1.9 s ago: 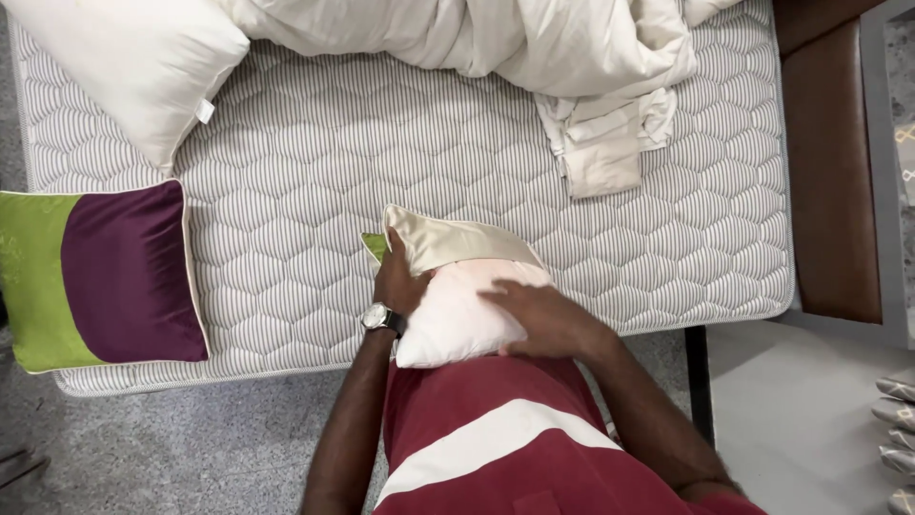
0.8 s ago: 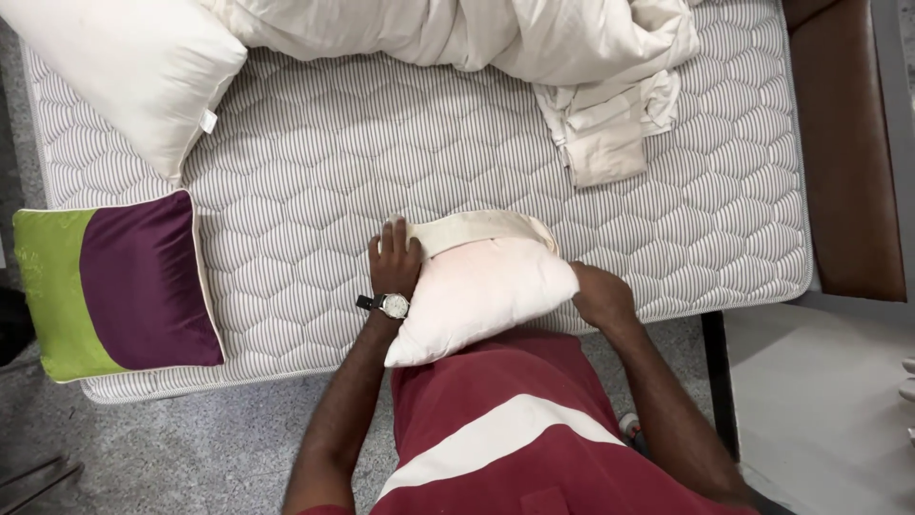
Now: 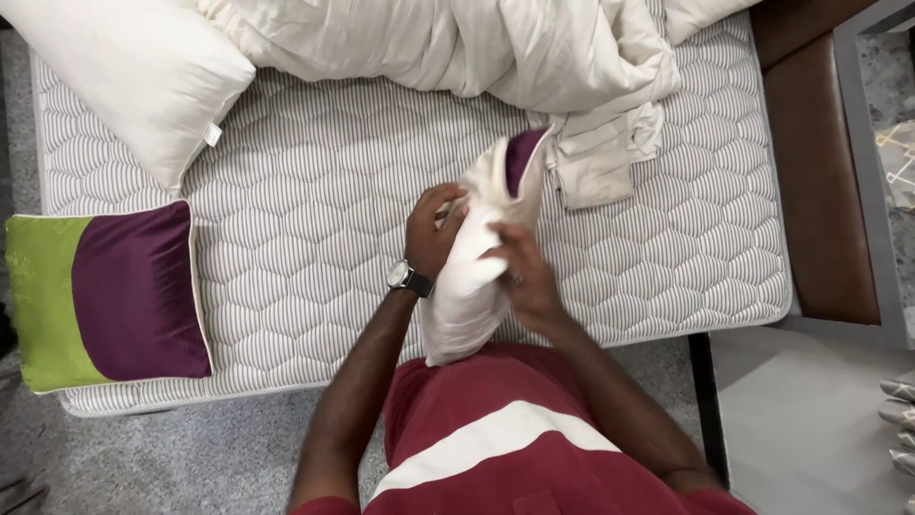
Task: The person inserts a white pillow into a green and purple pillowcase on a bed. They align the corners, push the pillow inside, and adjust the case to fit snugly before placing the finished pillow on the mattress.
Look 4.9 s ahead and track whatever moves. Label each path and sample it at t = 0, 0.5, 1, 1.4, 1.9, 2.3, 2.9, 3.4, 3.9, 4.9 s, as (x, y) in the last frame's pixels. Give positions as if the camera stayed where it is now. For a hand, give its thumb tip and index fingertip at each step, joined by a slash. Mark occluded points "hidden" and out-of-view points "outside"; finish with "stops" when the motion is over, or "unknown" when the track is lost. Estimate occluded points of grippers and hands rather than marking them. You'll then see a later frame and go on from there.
green and purple pillowcase with cream back: (508, 179) (503, 193) (496, 194) (496, 193) (508, 192) (512, 189) (493, 191) (472, 203) (464, 196) (477, 187)
left hand: (464, 207)/(460, 190) (457, 215)/(449, 202) (445, 220)/(445, 219) (437, 227)/(436, 220) (460, 221)/(456, 223) (450, 224)/(448, 223) (436, 228)/(426, 228) (421, 253)/(415, 253) (432, 249)/(431, 254) (485, 223)/(460, 216)
right hand: (507, 271)/(488, 251) (426, 309)/(452, 227) (428, 297)/(436, 238) (435, 286)/(448, 233) (462, 278)/(486, 226) (470, 283)/(495, 230) (436, 279)/(462, 219) (422, 268)/(438, 219) (437, 240)/(444, 201) (478, 261)/(482, 218)

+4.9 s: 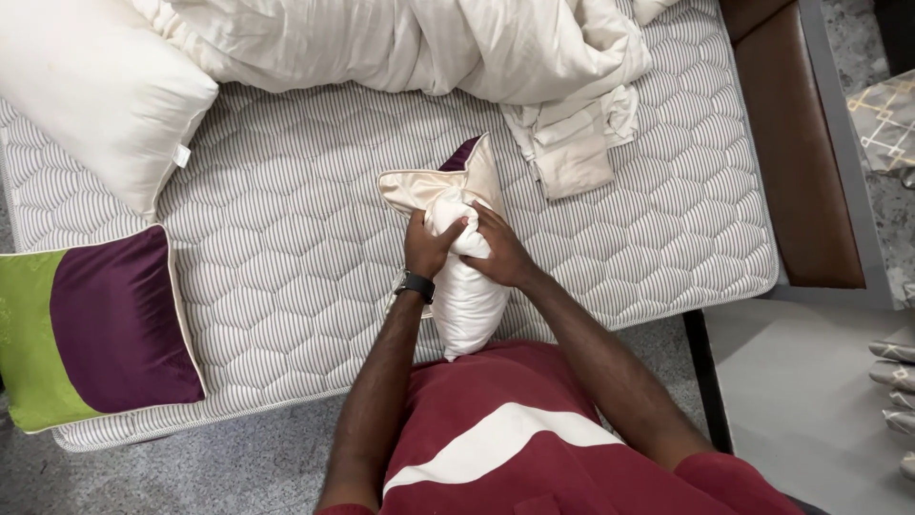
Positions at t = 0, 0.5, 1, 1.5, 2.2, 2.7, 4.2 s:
small white pillow insert: (466, 279) (464, 281) (461, 286) (458, 286) (462, 293) (466, 294) (512, 247)
green and purple pillowcase with cream back: (455, 186) (452, 186) (448, 193) (445, 190) (447, 195) (442, 200) (470, 174)
left hand: (466, 222)/(441, 217) (454, 229)/(437, 218) (436, 237)/(433, 216) (454, 231)/(429, 221) (448, 238)/(443, 232) (453, 239)/(441, 228) (471, 253)/(474, 258)
right hand: (462, 261)/(462, 217) (463, 245)/(465, 213) (453, 241)/(448, 219) (454, 231)/(465, 213) (453, 259)/(454, 222) (454, 235)/(459, 195) (526, 298)/(528, 250)

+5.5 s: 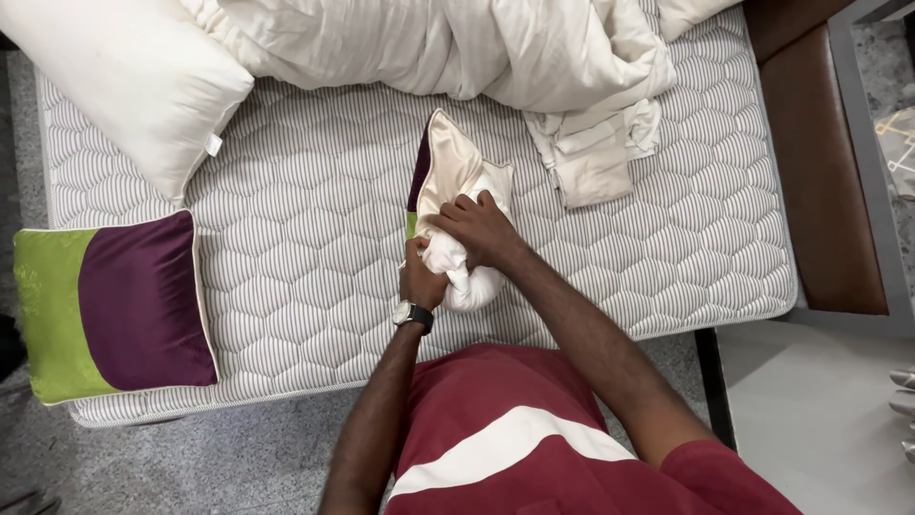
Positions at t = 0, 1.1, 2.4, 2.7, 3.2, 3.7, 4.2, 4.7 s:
small white pillow insert: (469, 269) (475, 263) (440, 263) (446, 264) (452, 280) (474, 207) (438, 243) (413, 265)
green and purple pillowcase with cream back: (452, 175) (467, 186) (446, 184) (448, 182) (445, 196) (438, 197) (422, 194) (427, 233)
left hand: (457, 266)/(424, 243) (473, 265)/(445, 239) (422, 280)/(404, 258) (437, 274)/(423, 265) (438, 271)/(429, 271) (433, 274)/(423, 276) (398, 270)/(377, 249) (391, 309)/(352, 286)
right hand: (458, 269)/(431, 219) (480, 245)/(472, 223) (450, 248)/(448, 218) (435, 270)/(451, 219) (438, 254)/(456, 231) (426, 256)/(447, 230) (434, 271)/(454, 223) (435, 317)/(447, 299)

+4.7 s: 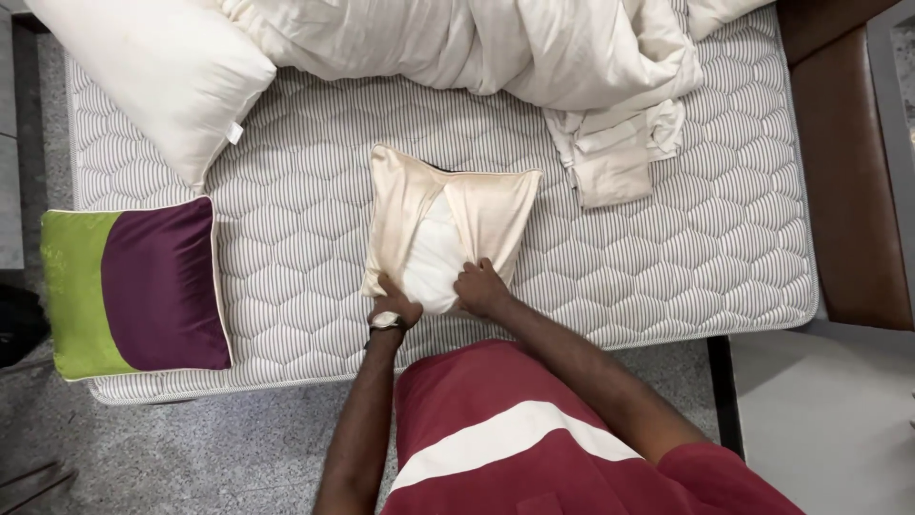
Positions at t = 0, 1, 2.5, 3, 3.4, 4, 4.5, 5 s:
small white pillow insert: (433, 257) (547, 209) (557, 230) (548, 225) (519, 238) (489, 239) (482, 253) (481, 243)
green and purple pillowcase with cream back: (449, 226) (518, 252) (527, 267) (519, 249) (499, 254) (488, 256) (482, 257) (480, 254)
left hand: (410, 300)/(371, 275) (497, 236)/(485, 214) (488, 235)/(493, 242) (513, 212)/(519, 216) (497, 239)/(456, 194) (493, 256)/(450, 222) (477, 266)/(436, 240) (483, 286)/(453, 242)
right hand: (453, 311)/(466, 293) (520, 246)/(533, 220) (516, 251)/(516, 223) (552, 236)/(544, 219) (499, 278)/(506, 266) (507, 224)/(516, 196) (501, 232)/(504, 227) (500, 308)/(501, 309)

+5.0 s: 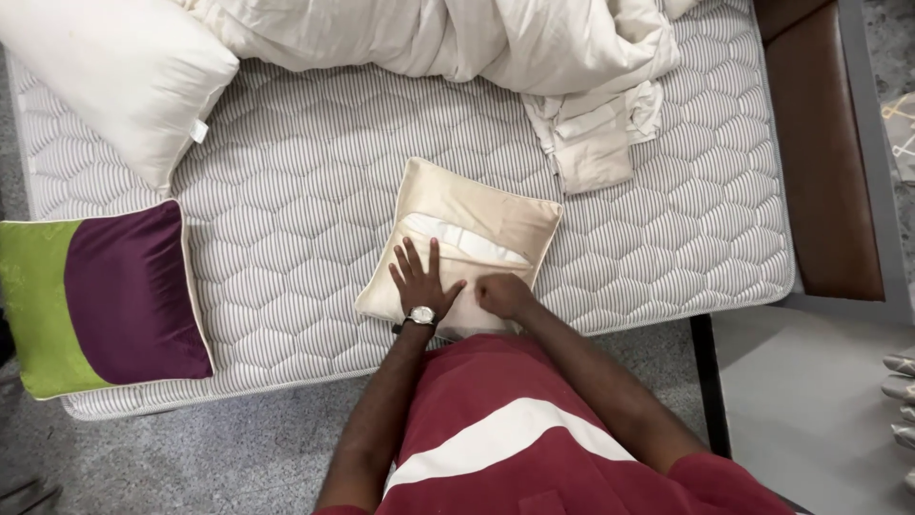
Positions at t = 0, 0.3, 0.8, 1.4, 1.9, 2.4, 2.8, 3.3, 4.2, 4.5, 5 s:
small white pillow insert: (460, 239) (453, 234) (458, 234) (415, 235) (439, 217) hidden hidden hidden hidden hidden hidden
green and purple pillowcase with cream back: (460, 250) (463, 251) (464, 252) (462, 242) (499, 238) (472, 240) (473, 236) (468, 240) (437, 245) (438, 249) (439, 254)
left hand: (465, 282)/(432, 239) (470, 299)/(444, 248) (470, 306)/(457, 252) (468, 252)/(439, 245) (472, 249)/(490, 248) (462, 208)/(414, 194) (493, 213)/(431, 182) (443, 194)/(438, 202) (450, 284)/(403, 241) (451, 300)/(415, 238) (450, 291)/(391, 248)
right hand: (483, 304)/(484, 304) (494, 277)/(494, 244) (512, 270)/(517, 258) (473, 316)/(476, 315) (517, 230)/(553, 197) (462, 293)/(500, 219) (448, 294)/(482, 223) (460, 296)/(483, 240) (477, 291)/(487, 233) (476, 303)/(468, 235) (475, 300)/(459, 239)

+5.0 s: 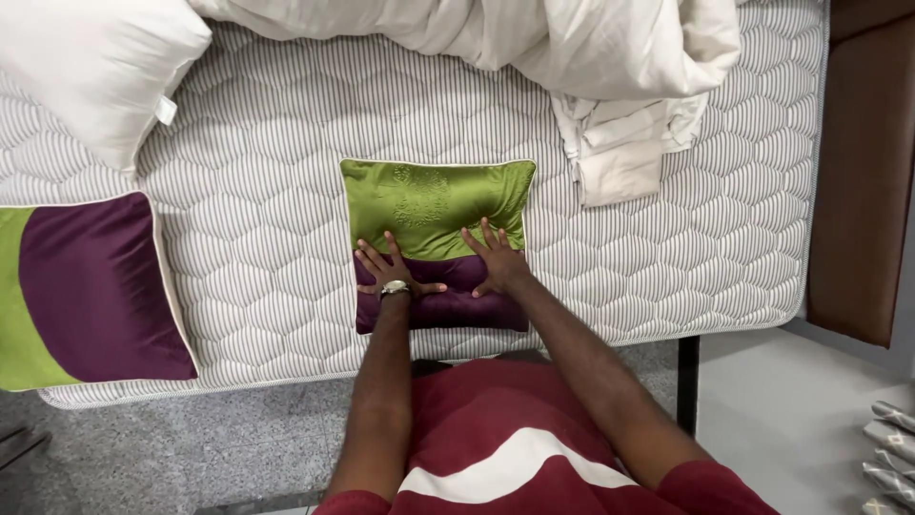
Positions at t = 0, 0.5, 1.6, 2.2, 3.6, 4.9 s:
green and purple pillowcase with cream back: (437, 245) (435, 248) (439, 233) (441, 240) (476, 232) (465, 252)
left hand: (448, 287)/(384, 231) (438, 282)/(380, 231) (436, 201)/(426, 227) (444, 201)/(432, 226) (419, 261)/(412, 293) (460, 277)/(407, 238)
right hand: (474, 300)/(462, 229) (464, 291)/(453, 230) (456, 187)/(455, 225) (455, 194)/(459, 231) (544, 268)/(546, 260) (507, 274)/(510, 253)

